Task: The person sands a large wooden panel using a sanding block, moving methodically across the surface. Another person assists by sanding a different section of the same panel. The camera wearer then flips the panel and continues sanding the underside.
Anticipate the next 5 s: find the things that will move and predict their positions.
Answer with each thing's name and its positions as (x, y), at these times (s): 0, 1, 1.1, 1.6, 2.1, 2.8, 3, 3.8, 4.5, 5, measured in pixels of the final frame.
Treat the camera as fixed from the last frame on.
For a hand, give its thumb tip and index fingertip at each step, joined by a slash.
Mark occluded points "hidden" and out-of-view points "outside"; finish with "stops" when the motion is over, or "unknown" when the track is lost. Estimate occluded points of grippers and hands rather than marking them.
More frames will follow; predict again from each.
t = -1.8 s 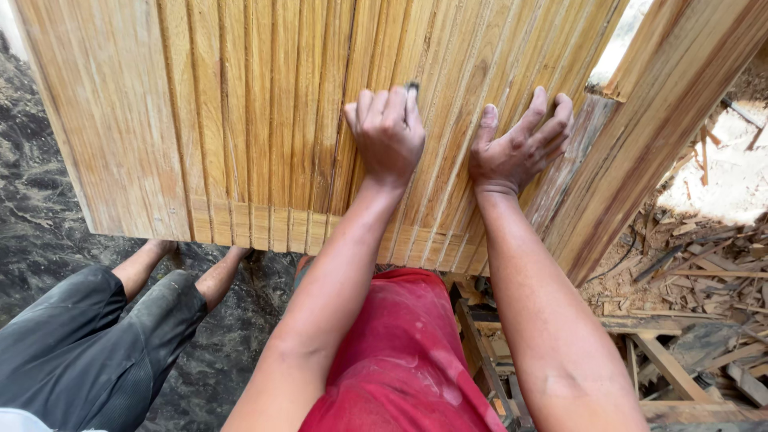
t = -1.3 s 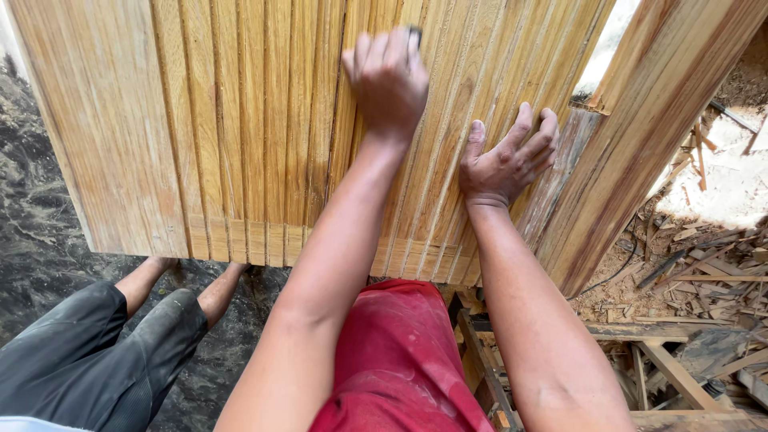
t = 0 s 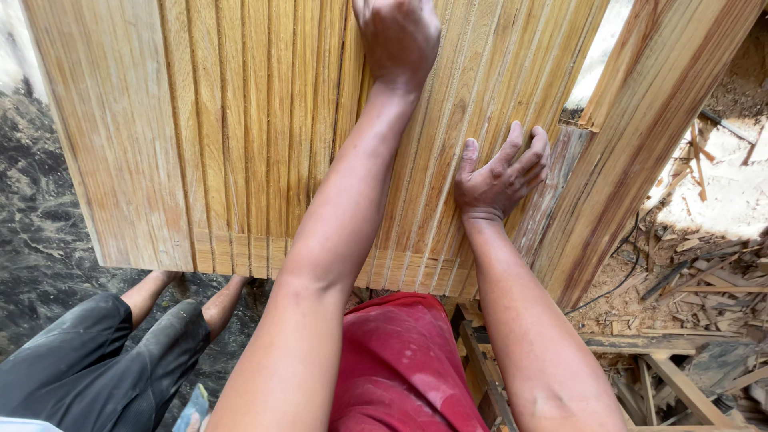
folded dark sandpaper: (407, 77) (404, 85) (396, 128) (401, 110) (387, 191) (388, 175) (389, 174) (381, 238) (376, 261) (381, 210)
left hand: (417, 4)/(415, 9) (401, 91)/(399, 88) (396, 115)/(395, 120) (403, 98)/(401, 96) (391, 176)/(389, 179) (388, 176)/(388, 183) (387, 174)/(385, 177) (341, 117)/(301, 71) (338, 115)/(300, 65) (338, 112)/(299, 60)
right hand: (471, 140)/(519, 124) (471, 139)/(520, 123) (472, 137)/(521, 121) (475, 141)/(524, 125) (475, 145)/(521, 129) (476, 145)/(522, 130) (475, 143)/(520, 128) (375, 260)/(378, 262) (377, 266)/(376, 275) (383, 215)/(383, 220)

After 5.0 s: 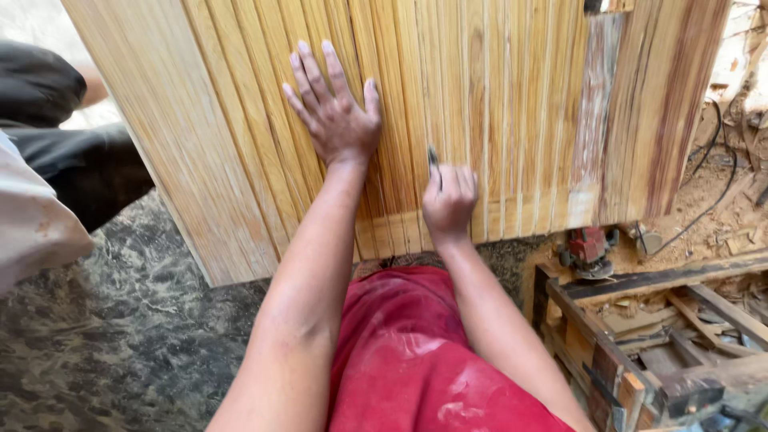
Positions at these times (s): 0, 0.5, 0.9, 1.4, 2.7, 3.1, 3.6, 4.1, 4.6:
folded dark sandpaper: (432, 160) outside outside outside outside outside outside outside outside
left hand: (366, 79)/(321, 43) (368, 77)/(319, 39) (360, 17)/outside outside outside outside outside outside outside
right hand: (435, 163)/(436, 168) outside outside outside outside outside outside outside outside

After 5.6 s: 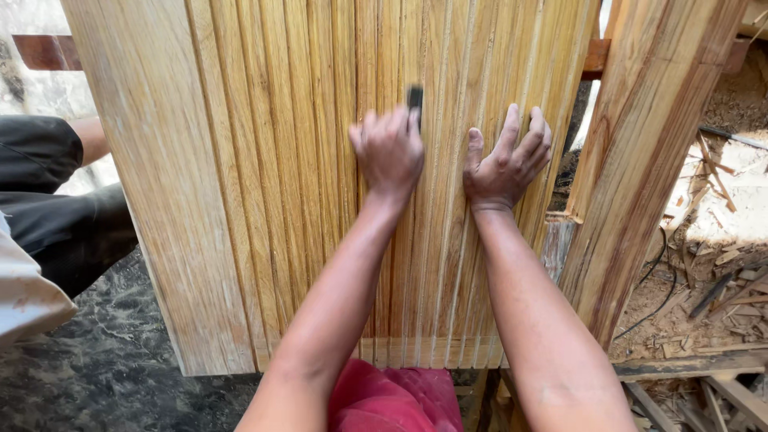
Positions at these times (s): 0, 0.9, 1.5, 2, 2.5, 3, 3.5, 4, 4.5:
folded dark sandpaper: (414, 98) (415, 89) hidden hidden (423, 45) (412, 241) (408, 347) (372, 429) outside
left hand: (415, 112)/(412, 126) (415, 87)/(415, 98) (412, 18)/(412, 31) unknown
right hand: (474, 130)/(518, 108) (472, 131)/(517, 110) (473, 130)/(520, 109) (473, 136)/(518, 117) (473, 134)/(523, 111) (466, 197)/(517, 158) (446, 364)/(480, 331) (436, 419)/(466, 396) outside

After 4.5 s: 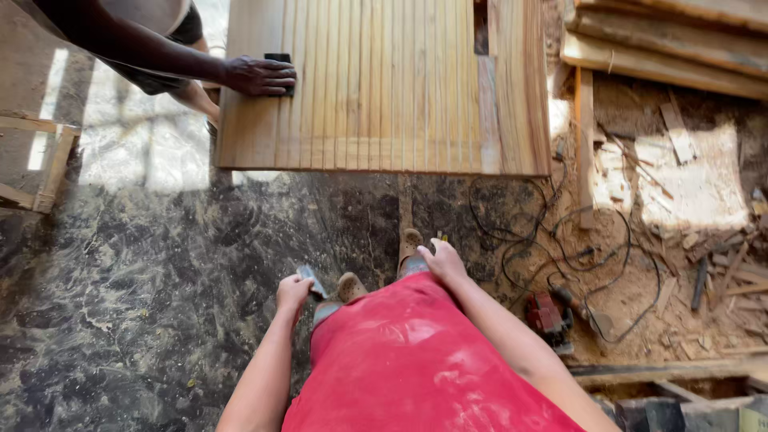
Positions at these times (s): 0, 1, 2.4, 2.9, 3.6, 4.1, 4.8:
folded dark sandpaper: (311, 282) (511, 212) (524, 146) (583, 156) (635, 170) (630, 89) outside
left hand: (311, 279)/(310, 284) (476, 222)/(466, 225) (486, 147)/(475, 141) (528, 160)/(499, 131) (535, 131)/(504, 106) (562, 65)/(532, 49) (553, 42)/(521, 39)
right hand: (420, 249)/(432, 244) (523, 218)/(512, 211) (536, 148)/(527, 146) (593, 158)/(586, 157) (646, 165)/(640, 167) (638, 93)/(638, 90) outside

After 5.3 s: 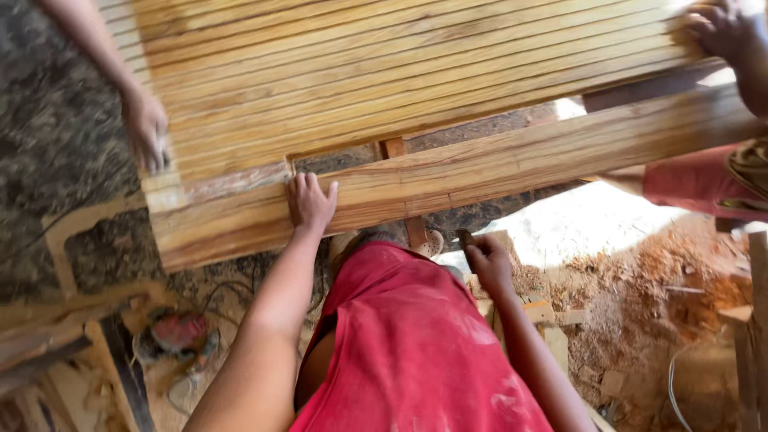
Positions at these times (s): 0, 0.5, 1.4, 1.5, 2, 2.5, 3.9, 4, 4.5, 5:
folded dark sandpaper: (467, 246) (472, 221) (458, 198) stops
left hand: (335, 186)/(314, 181) (362, 183)/(343, 164) (344, 160)/(341, 165) (341, 155)/(336, 159) (320, 144)/(323, 144) (315, 141)/(316, 137) (326, 143)/(323, 138) (323, 143)/(320, 138) (319, 142)/(315, 136) (324, 140)/(321, 134)
right hand: (469, 249)/(470, 249) (477, 219)/(477, 218) (462, 201)/(471, 202) (460, 199)/(472, 201) (459, 199)/(472, 204) (465, 203)/(473, 203) (465, 204)/(474, 204) (466, 204)/(475, 205) (462, 202)/(475, 205) (460, 201)/(474, 204)

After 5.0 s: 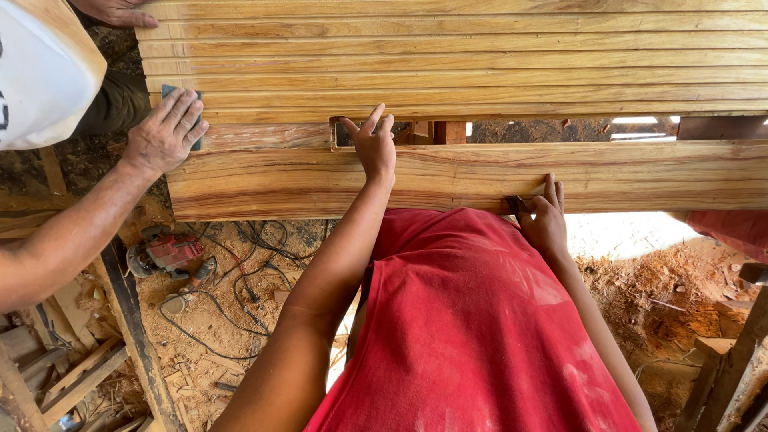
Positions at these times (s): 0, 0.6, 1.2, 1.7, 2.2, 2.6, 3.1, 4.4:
folded dark sandpaper: (512, 205) (520, 205) (552, 163) (554, 139) (471, 141) (480, 134) (423, 143) (432, 143)
left hand: (387, 115)/(382, 103) (387, 118)/(381, 106) (386, 135)/(386, 117) (402, 161)/(381, 143) (356, 154)/(320, 165) (353, 151)/(319, 159) stops
right hand: (516, 208)/(530, 215) (526, 209)/(529, 208) (562, 166)/(565, 164) (564, 144)/(556, 137) (480, 152)/(473, 142) (487, 138)/(478, 131) (433, 142)/(419, 134) (449, 155)/(430, 141)

